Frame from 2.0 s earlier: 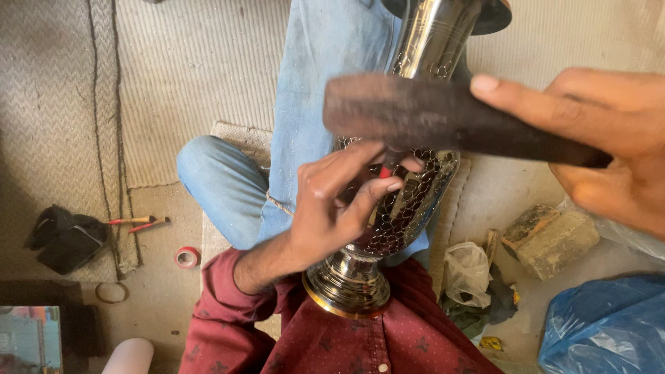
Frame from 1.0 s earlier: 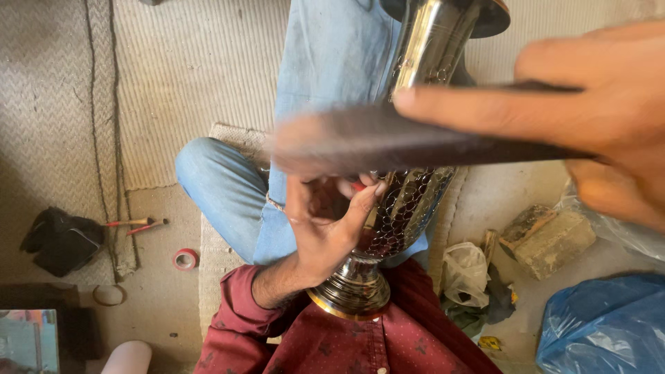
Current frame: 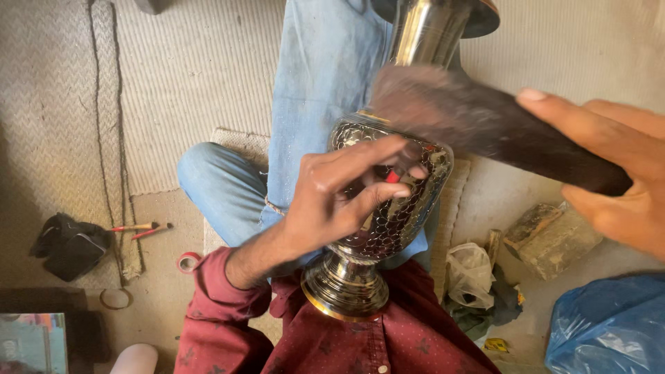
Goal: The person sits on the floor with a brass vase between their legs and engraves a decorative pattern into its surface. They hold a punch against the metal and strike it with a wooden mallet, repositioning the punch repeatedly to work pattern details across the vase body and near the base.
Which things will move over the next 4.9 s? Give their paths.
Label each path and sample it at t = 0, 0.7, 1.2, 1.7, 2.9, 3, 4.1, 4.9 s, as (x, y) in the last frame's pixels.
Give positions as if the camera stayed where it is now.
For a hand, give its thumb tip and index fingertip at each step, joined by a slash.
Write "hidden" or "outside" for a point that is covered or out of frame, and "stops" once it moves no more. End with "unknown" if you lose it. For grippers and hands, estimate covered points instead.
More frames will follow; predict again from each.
dark wooden mallet: (494, 127) (622, 237) (622, 263) (537, 203) (427, 56) (433, 99) (492, 114) (558, 199)
metal punch with red band: (394, 175) (425, 208) (442, 207) (433, 193) (360, 164) (355, 164) (389, 163) (447, 195)
left hand: (403, 191)/(410, 135) (414, 223)/(462, 197) (431, 226)/(501, 207) (402, 197)/(478, 183) (376, 172)/(352, 136) (376, 170)/(339, 141) (400, 173)/(393, 135) (435, 214)/(494, 187)
right hand: (573, 174)/(530, 95) (568, 241)/(588, 217) (560, 240)/(626, 232) (547, 220)/(587, 190) (592, 110)/(470, 73) (579, 97)/(470, 55) (574, 153)/(546, 67) (535, 227)/(592, 201)

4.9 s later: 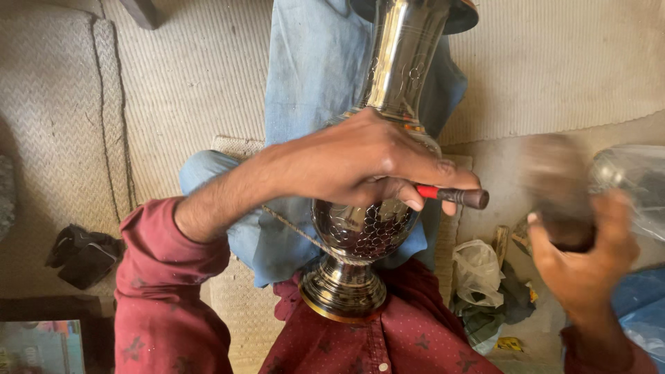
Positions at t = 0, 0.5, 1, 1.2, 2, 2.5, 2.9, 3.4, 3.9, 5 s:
dark wooden mallet: (559, 192) (526, 181) (539, 75) (457, 99) (510, 163) (536, 196) (603, 181) (586, 132) (521, 147) (457, 126)
metal punch with red band: (434, 193) (427, 186) (390, 159) (365, 152) (419, 176) (442, 176) (437, 178) (411, 160) (425, 171) (372, 162)
left hand: (424, 212)/(480, 183) (407, 188)/(477, 165) (389, 168)/(402, 123) (377, 163)/(358, 118) (411, 192)/(449, 160) (430, 194)/(478, 160) (416, 187)/(476, 158) (390, 170)/(432, 130) (418, 185)/(465, 143) (380, 167)/(367, 135)
right hand: (537, 223)/(593, 193) (542, 206)/(580, 168) (538, 157)/(537, 62) (554, 141)/(501, 72) (552, 211)/(575, 142) (507, 226)/(561, 201) (527, 206)/(552, 204) (544, 177)/(558, 158) (530, 190)/(570, 133) (571, 149)/(538, 72)

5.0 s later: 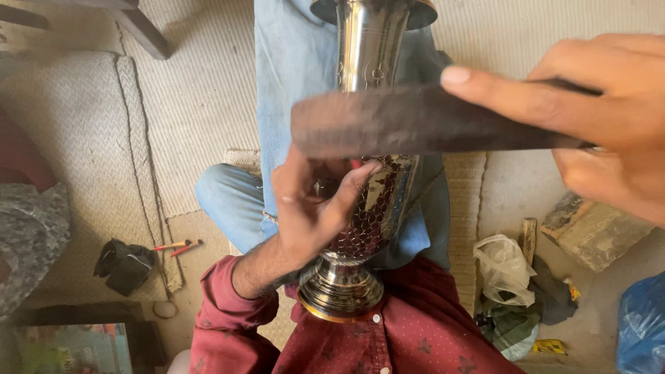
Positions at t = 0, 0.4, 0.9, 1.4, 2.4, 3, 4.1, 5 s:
dark wooden mallet: (436, 119) (502, 130) (591, 188) (524, 209) (555, 245) (562, 264) (539, 242) (517, 228)
metal punch with red band: (355, 163) (391, 160) (423, 187) (428, 196) (411, 132) (430, 195) (426, 197) (431, 185)
left hand: (365, 167)/(348, 137) (394, 171)/(406, 117) (400, 194)/(460, 167) (412, 207)/(471, 194) (406, 156)/(448, 108) (406, 205)/(475, 197) (406, 212)/(475, 202) (417, 197)/(472, 174)
right hand: (563, 132)/(506, 56) (570, 168)/(590, 84) (515, 218)/(538, 198) (483, 234)/(539, 209) (470, 231)/(536, 218) (473, 256)/(552, 256) (492, 236)/(571, 238) (463, 234)/(540, 223)

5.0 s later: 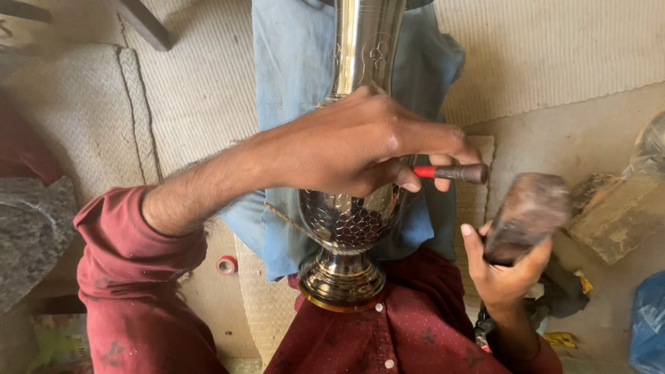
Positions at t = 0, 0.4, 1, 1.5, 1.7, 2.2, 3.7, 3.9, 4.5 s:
dark wooden mallet: (525, 218) (575, 248) (574, 283) (503, 227) (507, 233) (518, 244) (531, 191) (616, 192) outside
metal punch with red band: (432, 171) (430, 181) (431, 191) (426, 201) (426, 200) (424, 207) (295, 137) (341, 122) (364, 162)
left hand: (418, 184)/(475, 159) (416, 203)/(481, 178) (414, 206)/(485, 198) (410, 210)/(476, 215) (411, 215)/(476, 219) (409, 217)/(471, 229) (314, 151)/(285, 107) (355, 142)/(338, 75) (367, 188)/(391, 135)
right hand: (469, 225)/(550, 213) (495, 239)/(584, 238) (504, 242)/(576, 251) (497, 238)/(539, 244) (489, 233)/(542, 239) (493, 238)/(554, 255) (453, 231)/(488, 194) (488, 229)/(535, 196) (610, 214)/(664, 209)

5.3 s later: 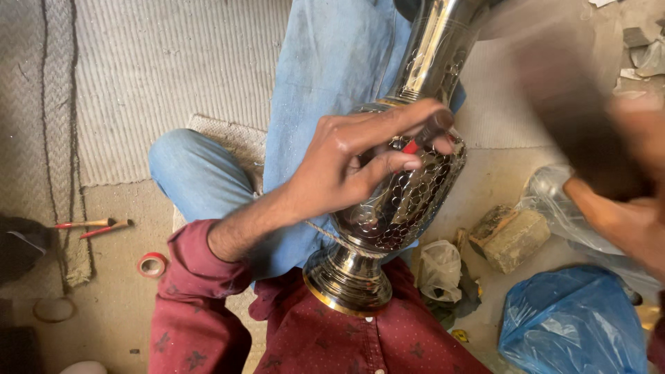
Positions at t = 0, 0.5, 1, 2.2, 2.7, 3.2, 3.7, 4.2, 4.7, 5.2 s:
dark wooden mallet: (572, 104) (621, 45) (448, 31) (606, 115) (532, 208) (556, 217) (602, 92) (508, 58) (457, 104) (624, 180)
metal punch with red band: (415, 144) (375, 140) (359, 140) (424, 157) (437, 192) (434, 193) (411, 156) (382, 153) (367, 153) (405, 153)
left hand: (421, 165)/(435, 108) (392, 152)/(373, 100) (381, 152)/(346, 104) (424, 179)/(449, 122) (429, 210)/(480, 176) (427, 211)/(484, 185) (413, 172)/(432, 117) (395, 169)/(390, 108) (388, 161)/(370, 116) (412, 175)/(418, 119)
right hand: (568, 186)/(601, 137) (560, 110)/(550, 61) (582, 86)/(470, 43) (554, 185)/(582, 148) (550, 228)/(573, 216) (549, 226)/(580, 218) (556, 174)/(560, 166) (558, 128)/(552, 90) (563, 113)/(476, 57) (585, 151)/(599, 112)

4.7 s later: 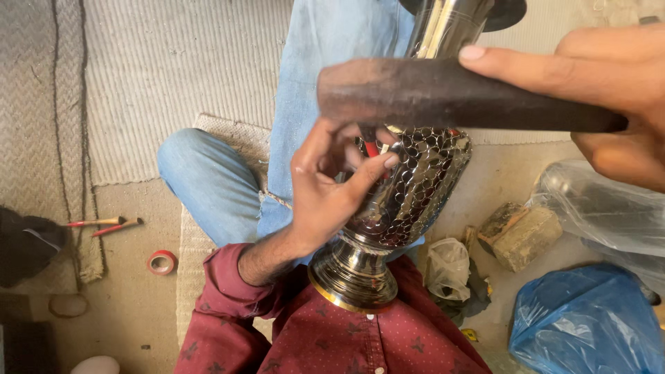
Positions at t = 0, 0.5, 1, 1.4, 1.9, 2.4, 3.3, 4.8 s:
dark wooden mallet: (462, 96) (640, 173) (554, 163) (519, 220) (580, 284) (622, 157) (493, 33) (531, 91)
metal punch with red band: (371, 148) (408, 147) (432, 172) (432, 201) (427, 213) (392, 126) (387, 137) (401, 138)
left hand: (392, 155)/(373, 110) (416, 170)/(422, 111) (429, 191)/(466, 146) (420, 212)/(471, 189) (415, 224)/(475, 216) (408, 140)/(404, 94) (403, 148)/(379, 101) (407, 155)/(411, 93)
right hand: (573, 103)/(481, 46) (598, 144)/(613, 103) (558, 216)/(610, 159) (551, 242)/(584, 216) (543, 260)/(571, 245) (541, 199)/(628, 155) (596, 94)/(524, 50) (580, 137)/(597, 64)

